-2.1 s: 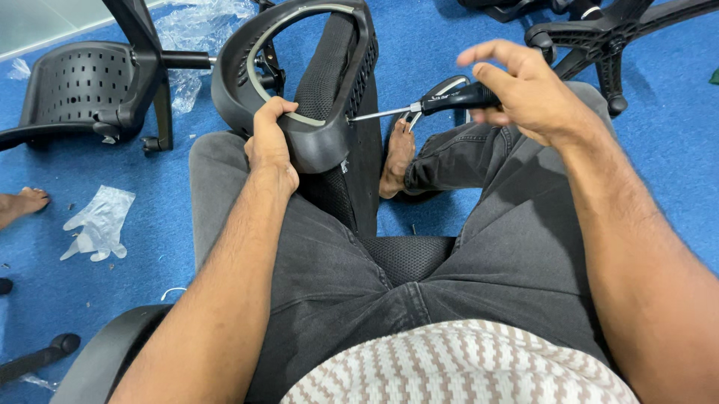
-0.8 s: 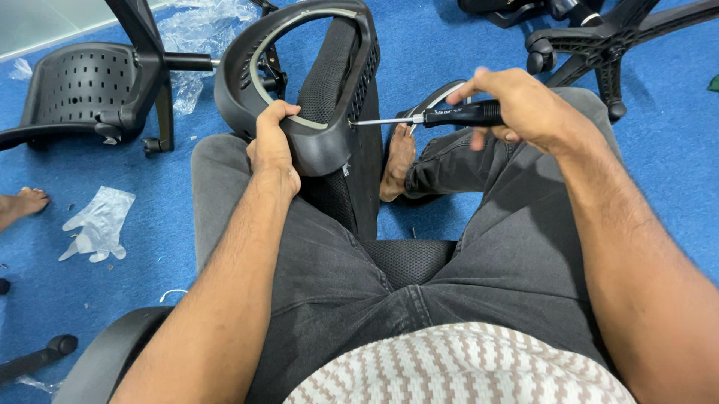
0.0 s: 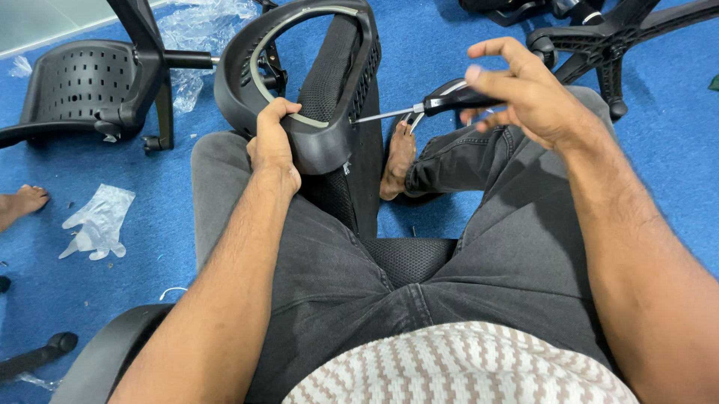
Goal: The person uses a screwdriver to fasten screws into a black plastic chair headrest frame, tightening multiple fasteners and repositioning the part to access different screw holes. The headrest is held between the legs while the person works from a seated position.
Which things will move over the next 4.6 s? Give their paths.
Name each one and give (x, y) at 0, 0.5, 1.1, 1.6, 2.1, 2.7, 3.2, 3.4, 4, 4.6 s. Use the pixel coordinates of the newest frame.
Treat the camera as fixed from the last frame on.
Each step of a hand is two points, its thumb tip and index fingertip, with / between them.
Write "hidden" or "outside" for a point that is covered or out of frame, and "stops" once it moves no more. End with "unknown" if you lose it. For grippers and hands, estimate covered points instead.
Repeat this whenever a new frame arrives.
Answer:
black-handled screwdriver: (445, 102) (443, 100) (440, 96) (438, 99) (427, 107) (417, 107) (424, 113) (424, 110) (428, 102) (434, 113)
right hand: (478, 80)/(474, 59) (487, 53)/(472, 50) (471, 60)/(472, 59) (475, 73)/(479, 53) (472, 74)/(474, 48) (480, 48)/(475, 44) (473, 72)/(461, 76) (479, 83)/(481, 51) (482, 68)/(479, 36) (474, 92)/(462, 91)

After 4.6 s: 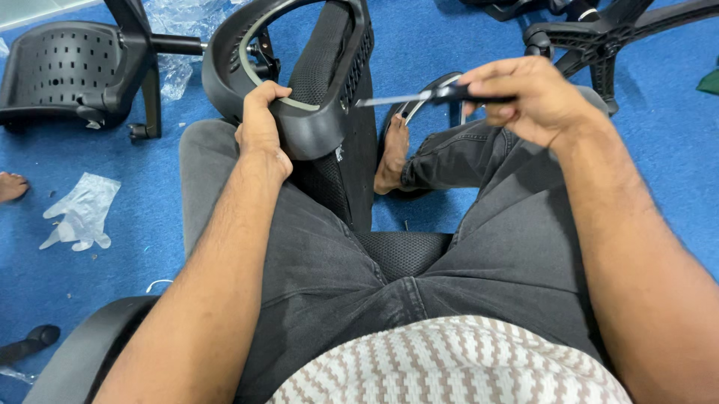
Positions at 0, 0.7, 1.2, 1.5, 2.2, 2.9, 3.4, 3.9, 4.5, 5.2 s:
black-handled screwdriver: (447, 94) (461, 119) (406, 142) (406, 142) hidden hidden hidden hidden hidden hidden
black plastic loop frame with grey trim: (288, 67) (286, 63) (284, 67) (284, 67) (302, 64) (322, 62) (330, 69) (332, 67) (328, 65) (348, 78)
black mesh seat cushion: (337, 135) (333, 131) (333, 133) (333, 133) (350, 101) (367, 93) (371, 99) (367, 95) (366, 95) (384, 99)
left hand: (282, 89)/(287, 100) (286, 84)/(286, 99) (282, 85)/(284, 102) (282, 81)/(286, 98) (330, 75)/(316, 91) (353, 79)/(342, 101) (361, 86)/(337, 100) (367, 84)/(304, 85) (351, 86)/(335, 104) (382, 99)/(327, 121)
right hand: (476, 84)/(463, 83) (473, 119)/(475, 126) (449, 121)/(454, 125) (377, 61)/(368, 89) (381, 76)/(383, 97) (398, 83)/(400, 100) (405, 91)/(405, 111) (412, 90)/(404, 111) (404, 87)/(400, 120) (412, 80)/(394, 105)

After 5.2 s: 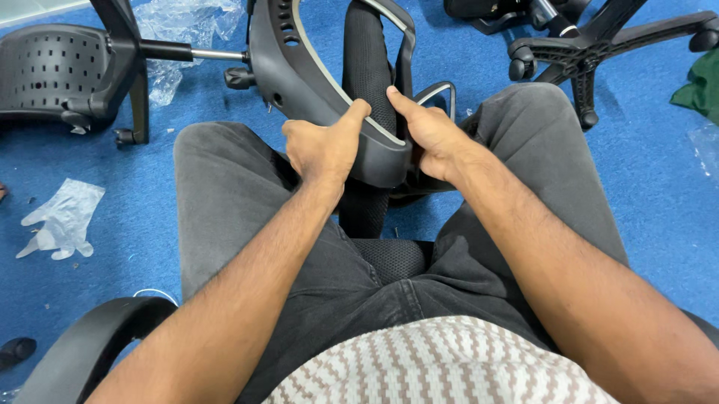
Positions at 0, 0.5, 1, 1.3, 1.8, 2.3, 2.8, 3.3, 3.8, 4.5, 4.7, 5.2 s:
black plastic loop frame with grey trim: (330, 85) (323, 90) (334, 98) (328, 104) (323, 99) (318, 95) (312, 90) (307, 95) (300, 92) (305, 97) (296, 92) (292, 94)
black mesh seat cushion: (366, 107) (363, 111) (370, 113) (366, 114) (366, 107) (362, 111) (356, 113) (352, 111) (343, 110) (345, 115) (341, 112) (339, 113)
left hand: (364, 106)/(310, 127) (311, 66)/(288, 89) (323, 71)/(287, 98) (305, 77)/(293, 94) (295, 74)/(299, 103) (322, 86)/(236, 122) (371, 136)/(368, 87) (376, 146)/(361, 90) (361, 143)/(350, 91) (317, 67)/(288, 60) (403, 118)/(321, 86) (371, 168)/(314, 75)
right hand: (393, 89)/(376, 113) (398, 96)/(389, 121) (412, 96)/(396, 116) (406, 102)/(401, 121) (401, 88)/(394, 110) (390, 88)/(390, 124) (382, 100)/(382, 130) (375, 103)/(385, 122) (366, 101)/(365, 119) (370, 103)/(371, 117) (383, 97)/(376, 115) (376, 102)/(369, 120)

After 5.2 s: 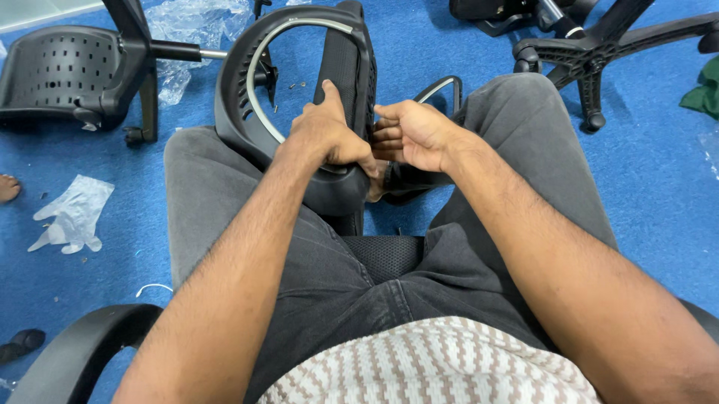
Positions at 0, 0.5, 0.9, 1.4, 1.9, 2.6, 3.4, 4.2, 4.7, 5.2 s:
black plastic loop frame with grey trim: (294, 99) (263, 81) (233, 103) (269, 95) (330, 103) (314, 109) (282, 89) (337, 79) (327, 90) (332, 123)
black mesh seat cushion: (342, 118) (314, 134) (295, 143) (314, 110) (370, 102) (360, 116) (325, 128) (400, 78) (396, 71) (381, 86)
left hand: (373, 174)/(318, 79) (293, 136)/(267, 59) (254, 148)/(222, 80) (327, 150)/(287, 134) (383, 159)/(350, 135) (386, 139)/(338, 124) (350, 88)/(309, 87) (352, 31)/(353, 43) (331, 46)/(338, 61) (357, 124)/(355, 129)
right hand: (379, 108)/(372, 125) (364, 193)/(358, 190) (328, 193)/(342, 191) (336, 100)/(330, 149) (364, 105)/(359, 133) (358, 215)/(354, 252) (347, 204)/(324, 242) (424, 110)/(400, 121) (418, 73)/(405, 89) (414, 118)/(411, 138)

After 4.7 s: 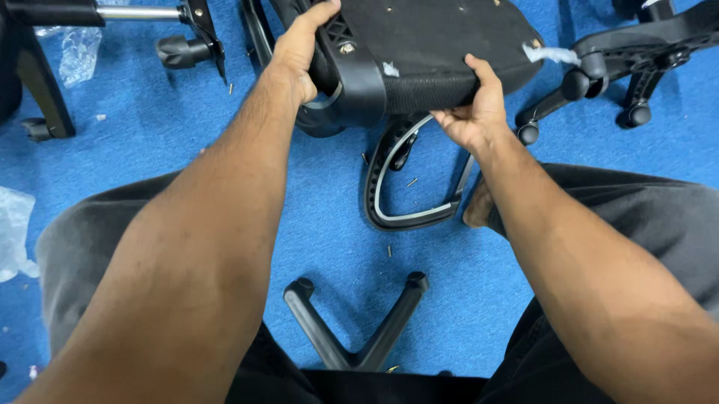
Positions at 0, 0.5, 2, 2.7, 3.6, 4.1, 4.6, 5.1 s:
black-handled screwdriver: (404, 150) hidden hidden hidden (391, 154) (432, 203) (437, 216) (445, 209)
black plastic loop frame with grey trim: (320, 62) (324, 94) (368, 114) stops
black mesh seat cushion: (433, 43) (397, 43) (411, 116) hidden (462, 130) stops
black plastic loop frame with grey trim: (418, 177) (418, 177) (411, 181) hidden (442, 145) (442, 145) (452, 162) (443, 145)
left hand: (334, 7)/(341, 23) (363, 112)/(360, 116) (358, 181)/(368, 187) unknown
right hand: (469, 57)/(441, 70) (444, 107)/(433, 125) (410, 155)/(414, 148) (380, 140)/(375, 141) (385, 136)/(380, 142) (428, 184)/(419, 191) (436, 198)/(428, 200) (448, 194)/(439, 194)

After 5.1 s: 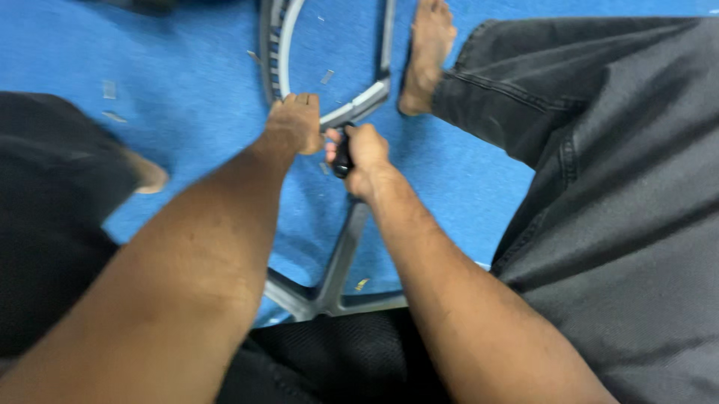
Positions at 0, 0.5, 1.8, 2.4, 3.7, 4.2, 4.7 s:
black plastic loop frame with grey trim: (329, 50) (320, 81) hidden hidden hidden hidden hidden
left hand: (323, 138)/(312, 103) (334, 168)/(330, 151) unknown

